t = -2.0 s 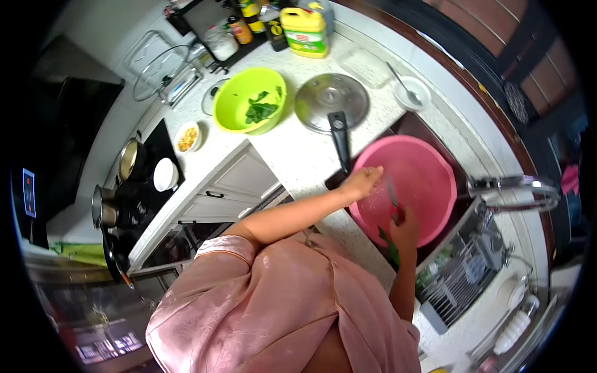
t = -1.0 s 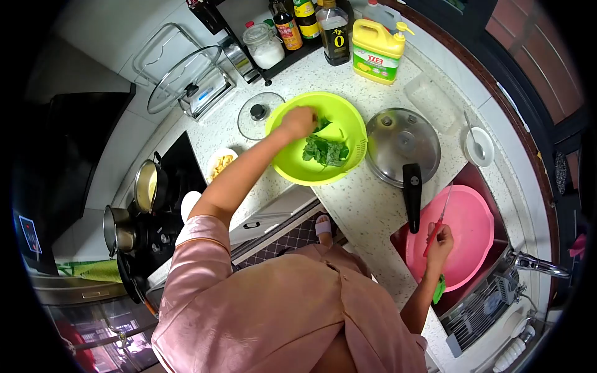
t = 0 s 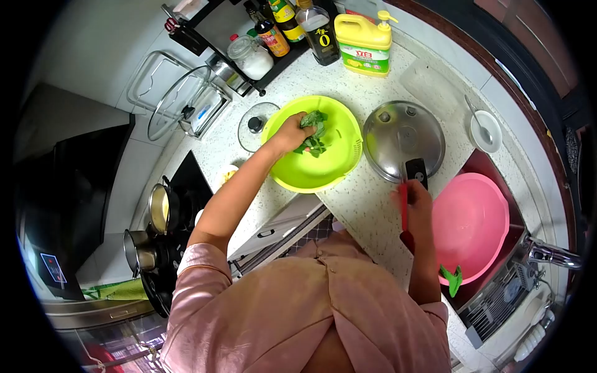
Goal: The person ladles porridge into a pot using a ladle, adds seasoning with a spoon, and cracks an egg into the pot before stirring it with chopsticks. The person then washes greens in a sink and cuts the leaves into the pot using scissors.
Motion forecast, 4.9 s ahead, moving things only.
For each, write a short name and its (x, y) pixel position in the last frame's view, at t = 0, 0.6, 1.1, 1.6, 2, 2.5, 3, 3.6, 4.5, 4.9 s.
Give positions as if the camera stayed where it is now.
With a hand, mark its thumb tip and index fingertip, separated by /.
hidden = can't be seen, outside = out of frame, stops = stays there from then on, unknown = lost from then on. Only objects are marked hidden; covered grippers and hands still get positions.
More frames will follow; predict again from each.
red-handled scissors: (403, 185) (344, 117) (338, 109) (346, 106) (328, 114) (357, 114) (403, 130) (349, 153) (172, 196) (157, 190)
bunch of green leaves: (313, 131) (322, 147) (321, 143) (308, 138) (312, 145) (329, 156) (336, 160) (288, 137) (156, 220) (154, 216)
left hand: (316, 130)/(317, 123) (328, 147)/(325, 132) (322, 140)/(320, 131) (307, 137)/(312, 130) (309, 143)/(316, 128) (327, 158)/(328, 145) (333, 162)/(336, 154) (294, 132)/(296, 125) (160, 216)/(159, 212) (158, 212)/(157, 210)
right hand: (392, 194)/(399, 187) (328, 130)/(336, 129) (319, 129)/(330, 123) (330, 127)/(340, 122) (316, 142)/(324, 133) (344, 134)/(351, 129) (387, 147)/(394, 144) (337, 184)/(357, 150) (175, 212)/(176, 206) (160, 211)/(160, 202)

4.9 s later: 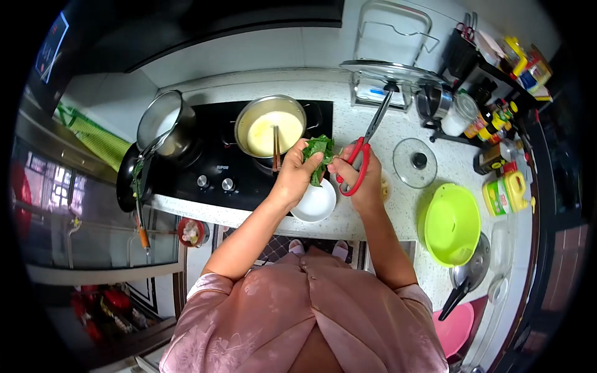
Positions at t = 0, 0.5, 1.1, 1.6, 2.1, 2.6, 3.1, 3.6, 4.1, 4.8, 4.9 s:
red-handled scissors: (364, 142) (325, 145) (278, 145) (282, 139) (288, 141) (289, 143) (289, 145) (281, 144) stops
bunch of green leaves: (319, 155) (305, 177) (257, 134) (264, 131) (268, 133) (270, 134) (260, 127) stops
left hand: (322, 153)/(321, 149) (307, 177)/(301, 173) (258, 132)/(266, 129) (267, 127)/(272, 128) (269, 122)/(275, 125) (271, 123)/(276, 126) (264, 121)/(266, 125) (266, 127)/(269, 131) stops
right hand: (338, 161)/(347, 152) (311, 173)/(318, 163) (264, 160)/(288, 162) (270, 146)/(290, 163) (277, 148)/(303, 167) (277, 151)/(302, 168) (278, 152)/(300, 170) (268, 157)/(287, 163) (268, 152)/(287, 162) (274, 158)/(295, 159) (270, 158)/(296, 159)

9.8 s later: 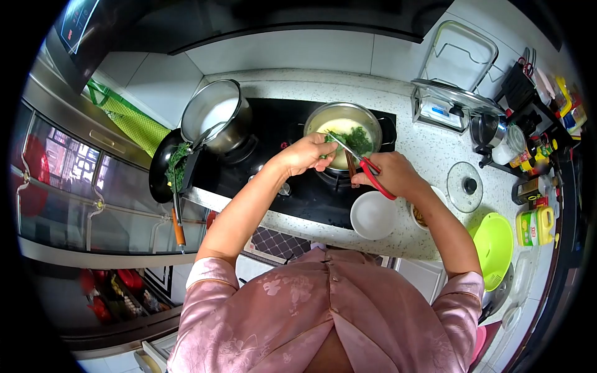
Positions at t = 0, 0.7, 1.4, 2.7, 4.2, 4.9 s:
left hand: (338, 145)/(339, 152) (328, 137)/(330, 146) (334, 134)/(338, 146) (338, 143)/(339, 151) (335, 137)/(337, 147) (337, 143)/(340, 151)

